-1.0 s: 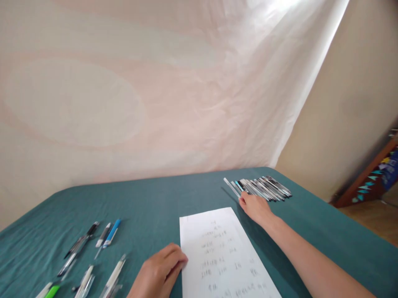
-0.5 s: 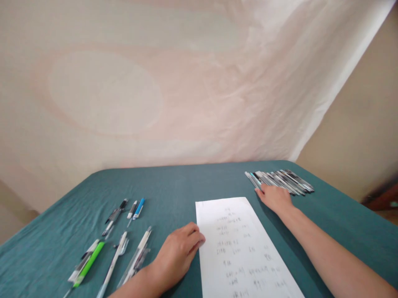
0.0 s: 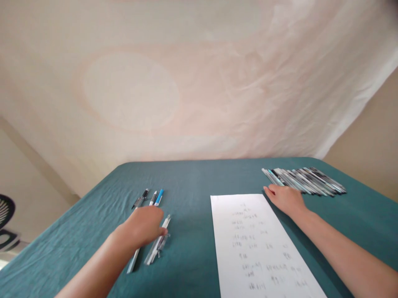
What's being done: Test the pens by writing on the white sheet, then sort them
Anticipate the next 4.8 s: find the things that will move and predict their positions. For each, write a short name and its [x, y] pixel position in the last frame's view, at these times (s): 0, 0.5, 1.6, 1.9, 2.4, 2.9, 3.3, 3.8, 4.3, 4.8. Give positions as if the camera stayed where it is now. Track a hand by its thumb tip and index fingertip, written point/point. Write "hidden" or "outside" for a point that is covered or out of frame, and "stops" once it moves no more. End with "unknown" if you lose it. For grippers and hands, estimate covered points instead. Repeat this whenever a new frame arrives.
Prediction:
clear pen barrel with white grip: [158, 241] [183, 217] [183, 214] [192, 222] [191, 223] [189, 225] [192, 214] stops
thin white ink refill: hidden hidden [188, 216] [197, 217] stops
left hand: [164, 229]/[156, 227] [188, 219]/[182, 222] [183, 219]/[179, 224] [189, 219]/[189, 216] [175, 232]/[179, 234] [170, 223]/[176, 228] [163, 244]/[159, 251] [160, 251]/[161, 256] [206, 233]/[212, 238] [225, 221]/[228, 224]

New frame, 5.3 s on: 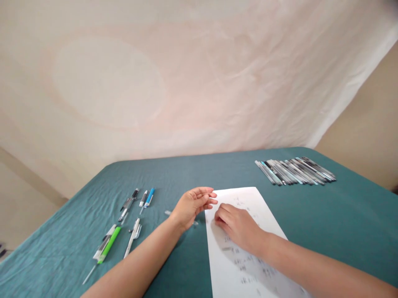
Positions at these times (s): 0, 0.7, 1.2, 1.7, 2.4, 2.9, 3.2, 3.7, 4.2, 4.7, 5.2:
clear pen barrel with white grip: [170, 214] [170, 214] [170, 214] [170, 214] [170, 214] [170, 214] [170, 214] [170, 214] [190, 208] [201, 209] [203, 208]
left hand: [211, 197]/[212, 192] [218, 200]/[218, 199] [222, 203]/[220, 202] [222, 204]/[221, 204] [221, 207]/[223, 209] [221, 208]/[224, 209] [221, 209]/[223, 209] [198, 218]/[206, 210] [194, 213]/[193, 212] [208, 201]/[209, 200] [208, 204]/[210, 201]
right hand: [219, 221]/[219, 225] [227, 206]/[226, 208] [228, 207]/[228, 206] [230, 206]/[229, 208] [228, 207]/[229, 218] [228, 205]/[229, 215] [228, 205]/[228, 214] stops

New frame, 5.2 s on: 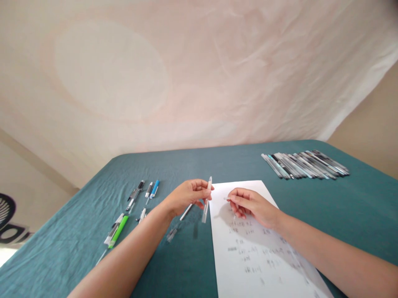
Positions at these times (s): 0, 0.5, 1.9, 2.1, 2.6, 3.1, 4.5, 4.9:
clear pen barrel with white grip: [207, 199] [208, 215] stops
thin white ink refill: [187, 211] [187, 211] [187, 211] [187, 211] [187, 211] [187, 211] [212, 192] [210, 195]
clear pen top with clip: [172, 234] [172, 234] [216, 212] [217, 216] [219, 216] [192, 185] hidden hidden
small white pen tip piece: [227, 199] [226, 200] [222, 209] [221, 214] [222, 215] hidden hidden hidden
left hand: [213, 195]/[215, 193] [193, 215]/[191, 209] [219, 216]/[218, 214] [219, 218]/[219, 217] [223, 218]/[221, 215] [195, 188]/[196, 185] [203, 197]/[206, 196] [204, 199]/[208, 197]
right hand: [232, 199]/[232, 203] [232, 199]/[232, 203] [230, 212]/[224, 212] [229, 216]/[222, 217] [227, 220]/[218, 215] [231, 206]/[223, 206] [229, 191]/[225, 191] [228, 195]/[223, 194]

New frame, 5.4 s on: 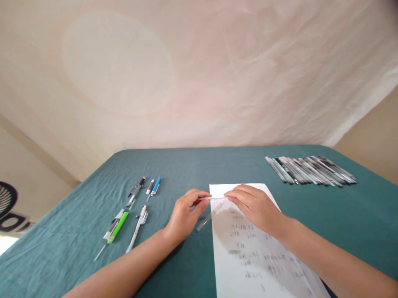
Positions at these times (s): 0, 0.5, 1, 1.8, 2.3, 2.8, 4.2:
clear pen barrel with white grip: [210, 216] [210, 216] [210, 216] [210, 216] [210, 216] [210, 216] [242, 174]
thin white ink refill: [215, 198] [217, 198] [216, 202] [208, 191] [214, 191] [216, 193] [207, 186]
left hand: [206, 201]/[211, 199] [208, 201]/[212, 199] [211, 205]/[218, 205] [203, 194]/[205, 197] [205, 196]/[206, 198] [205, 197]/[207, 198] [200, 192]/[202, 194]
right hand: [233, 200]/[226, 198] [234, 201]/[226, 200] [229, 205]/[222, 206] [234, 238]/[235, 245] [242, 187]/[237, 188] [237, 190]/[234, 190] [257, 173]/[253, 173]

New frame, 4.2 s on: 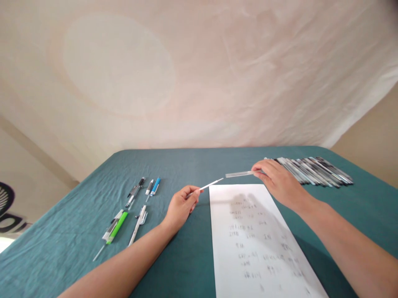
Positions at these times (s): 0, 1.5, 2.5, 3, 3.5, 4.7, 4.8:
clear pen barrel with white grip: [242, 174] [221, 196] [221, 191] [221, 195] [220, 192] [217, 193] [217, 193]
thin white ink refill: [208, 185] [210, 198] [215, 192] hidden hidden hidden hidden
left hand: [200, 192]/[202, 194] [209, 204]/[209, 199] [201, 193]/[205, 191] [207, 198]/[203, 198] [204, 195]/[201, 194] [201, 193]/[198, 193] [199, 192]/[198, 194]
right hand: [257, 173]/[253, 174] [240, 193]/[234, 194] [239, 192]/[232, 191] [240, 192]/[233, 191] [237, 193]/[236, 194] [235, 195]/[231, 199] [235, 196]/[230, 196]

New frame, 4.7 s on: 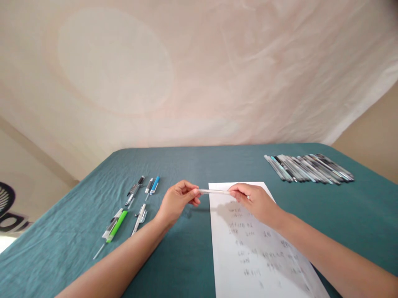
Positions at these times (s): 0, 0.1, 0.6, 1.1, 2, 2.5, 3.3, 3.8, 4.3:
clear pen barrel with white grip: [216, 191] [215, 191] [218, 194] [220, 194] [213, 193] [212, 195] [212, 219] [221, 207] [217, 205]
clear pen top with clip: hidden hidden hidden hidden hidden hidden [221, 188] [227, 203] [225, 201]
left hand: [199, 191]/[196, 192] [198, 190]/[196, 192] [203, 196]/[204, 203] [204, 199]/[205, 198] [198, 190]/[198, 188] [202, 192]/[203, 190] [226, 189]/[225, 196] [231, 213]/[228, 209] [222, 212]/[220, 208]
right hand: [234, 193]/[230, 197] [234, 194]/[229, 194] [236, 196]/[230, 196] [234, 192]/[234, 200] [230, 197]/[232, 205] [229, 198]/[228, 207] [228, 201]/[223, 191] [231, 207]/[225, 206] [230, 203]/[228, 200]

